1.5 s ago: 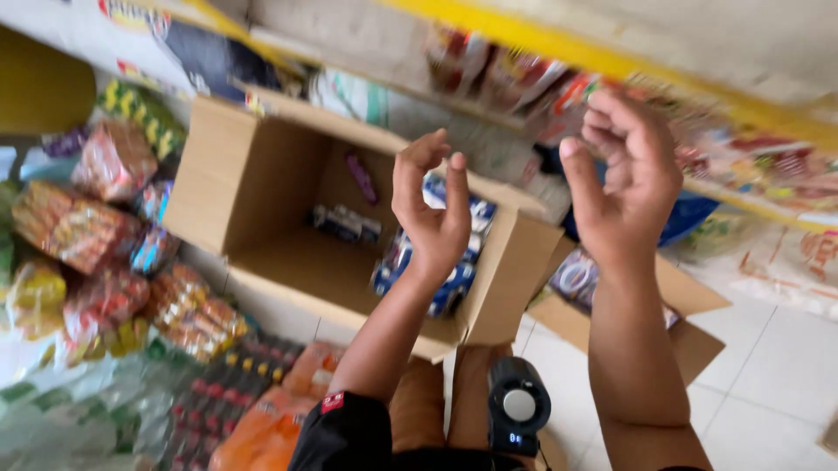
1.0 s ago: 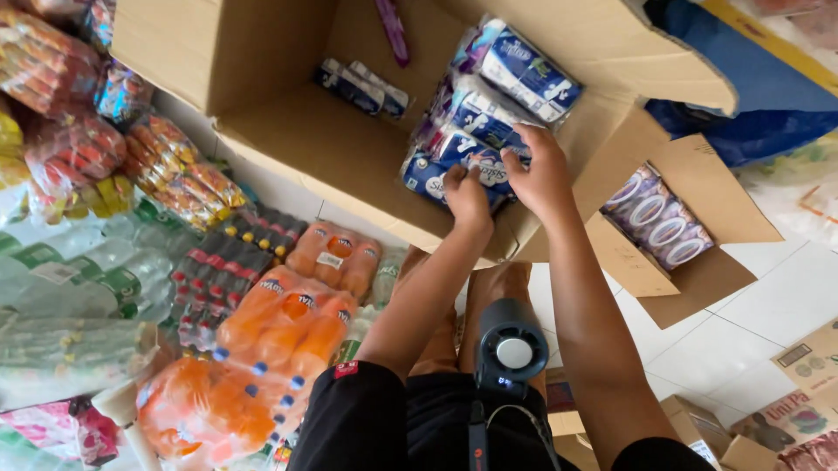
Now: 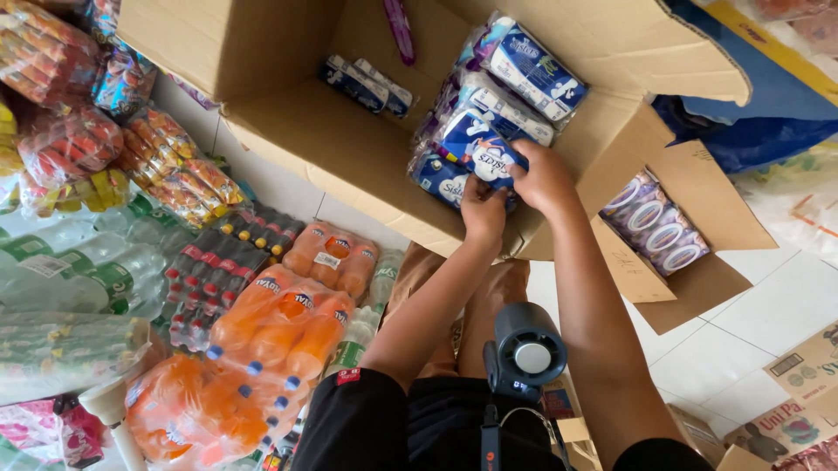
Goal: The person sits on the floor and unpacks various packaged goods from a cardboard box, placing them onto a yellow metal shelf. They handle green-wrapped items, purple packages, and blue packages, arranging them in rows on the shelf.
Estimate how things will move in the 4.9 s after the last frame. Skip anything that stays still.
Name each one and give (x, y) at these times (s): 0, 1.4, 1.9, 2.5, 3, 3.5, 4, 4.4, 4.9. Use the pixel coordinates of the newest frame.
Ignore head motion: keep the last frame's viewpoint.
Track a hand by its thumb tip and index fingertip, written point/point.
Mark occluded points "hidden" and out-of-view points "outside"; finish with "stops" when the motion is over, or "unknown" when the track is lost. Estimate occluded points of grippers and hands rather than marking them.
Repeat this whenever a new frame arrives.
blue Sisters pad pack: (443, 181) (443, 181) (443, 181) (443, 181) (443, 181) (466, 173) (478, 152) (505, 118) outside

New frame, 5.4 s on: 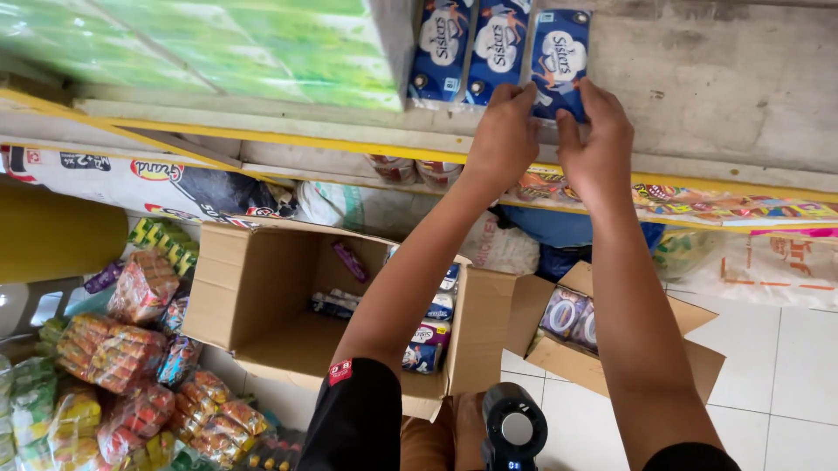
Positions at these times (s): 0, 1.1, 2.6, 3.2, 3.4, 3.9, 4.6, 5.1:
blue Sisters pad pack: (559, 63) hidden hidden (560, 81) stops
blue Sisters pad pack: (419, 357) hidden (390, 346) (451, 200) (470, 136) (458, 60) (453, 73) (453, 73)
left hand: (532, 125)/(533, 82) (471, 205)/(464, 182) (403, 369)/(373, 356) (414, 288)/(396, 257) (430, 226)/(417, 188) (426, 122)/(422, 106) (380, 201)/(366, 175) (350, 326)/(349, 316)
right hand: (563, 114)/(581, 79) (495, 214)/(509, 182) (397, 351)/(383, 340) (442, 277)/(443, 253) (469, 211)/(473, 182) (466, 117)/(465, 81) (447, 150)/(453, 117) (379, 308)/(374, 288)

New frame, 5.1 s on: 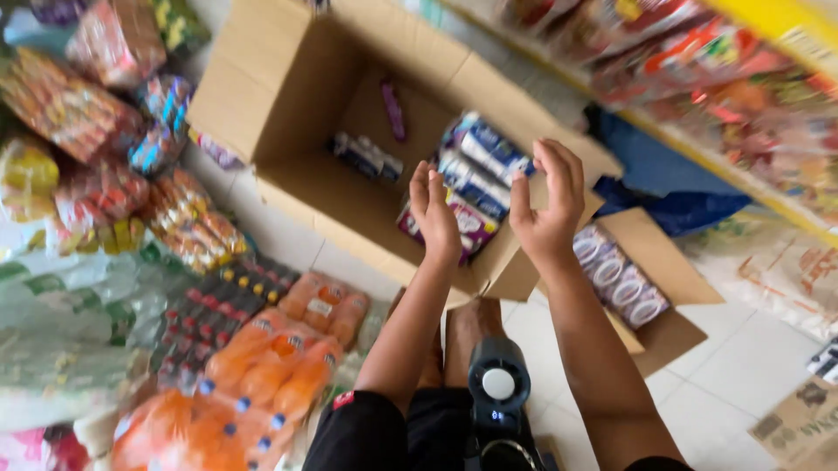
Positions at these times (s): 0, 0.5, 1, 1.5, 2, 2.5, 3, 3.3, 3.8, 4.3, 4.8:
purple Sisters pack with yellow label: (469, 220) (447, 195) (454, 199) (468, 185) (709, 195) outside outside outside outside outside outside
left hand: (433, 176)/(429, 164) (449, 222)/(448, 216) (465, 222)/(466, 213) (475, 224)/(459, 200) (643, 260)/(654, 209) outside outside outside outside outside (531, 149)/(522, 127)
right hand: (521, 170)/(538, 141) (468, 213)/(473, 193) (477, 215)/(481, 202) (486, 211)/(495, 192) (692, 268)/(742, 241) outside outside outside outside outside (728, 200)/(770, 174)

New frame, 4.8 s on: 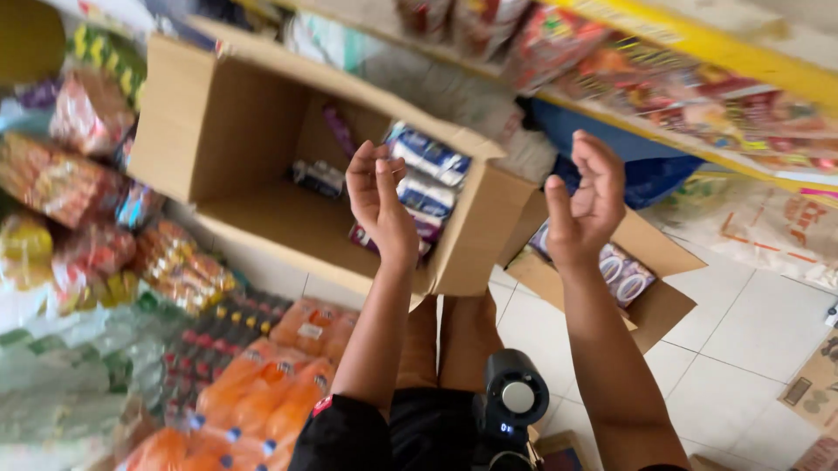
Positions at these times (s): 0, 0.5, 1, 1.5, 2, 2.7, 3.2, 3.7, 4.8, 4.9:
purple and white pad pack: (367, 238) (367, 238) (366, 233) (365, 221) (347, 180) outside outside outside stops
left hand: (382, 164)/(373, 146) (371, 223)/(362, 224) (390, 223)/(386, 246) (376, 232)/(388, 230) (378, 231)/(355, 211) (709, 9)/outside outside outside (387, 223)/(391, 223) (395, 228)/(397, 226)
right hand: (556, 176)/(582, 146) (384, 213)/(383, 199) (387, 226)/(386, 227) (387, 232)/(379, 216) (380, 212)/(375, 182) outside outside outside (385, 210)/(383, 197) (392, 214)/(390, 202)

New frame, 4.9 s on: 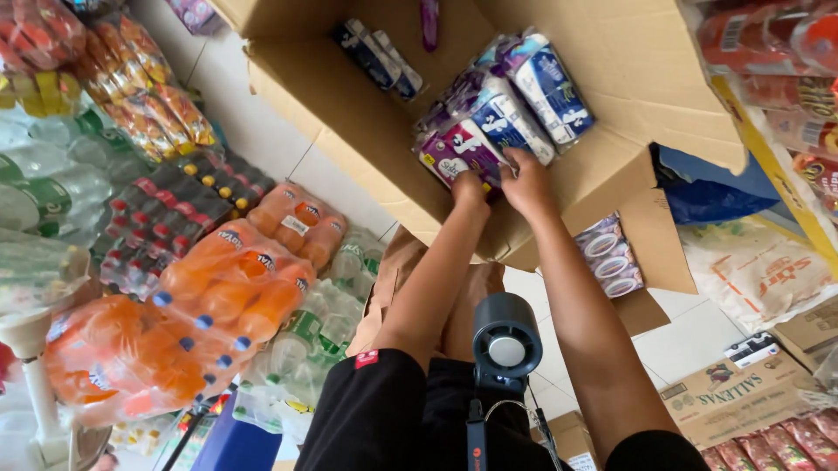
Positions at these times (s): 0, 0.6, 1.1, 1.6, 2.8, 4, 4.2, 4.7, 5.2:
purple and white pad pack: (477, 149) (480, 140) (498, 169) (836, 242) outside hidden hidden hidden hidden
left hand: (474, 169)/(478, 166) (493, 164)/(491, 164) (499, 220)/(479, 175) (703, 325)/(736, 245) outside (462, 140)/(449, 120) (443, 151)/(441, 148) (459, 172)/(469, 184) (460, 174)/(464, 174)
right hand: (505, 162)/(508, 146) (501, 168)/(505, 152) (518, 208)/(529, 176) (763, 317)/(825, 263) outside (597, 193)/(614, 158) (498, 169)/(503, 141) (473, 177)/(472, 164) (476, 179)/(476, 161)

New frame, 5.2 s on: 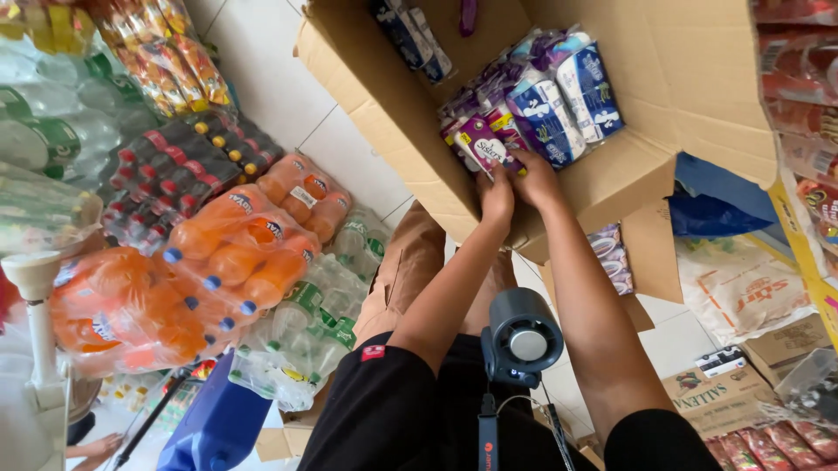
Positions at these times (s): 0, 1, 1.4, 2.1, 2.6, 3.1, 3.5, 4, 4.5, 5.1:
purple Sisters pack with yellow label: (486, 148) outside outside outside outside hidden hidden hidden hidden hidden
dark blue and white pad pack: (546, 122) (546, 122) (546, 122) (546, 122) (546, 122) (546, 122) (546, 122) (559, 112) (558, 121) outside
left hand: (494, 161)/(496, 160) outside outside outside outside (611, 148)/(603, 118) (509, 148)/(513, 144) (550, 140)/(545, 132) (548, 151)/(542, 133) (807, 217)/(834, 155)
right hand: (508, 168)/(510, 148) outside outside outside outside outside (582, 163)/(594, 142) (569, 147)/(597, 118) (575, 168)/(597, 127) (812, 282)/outside

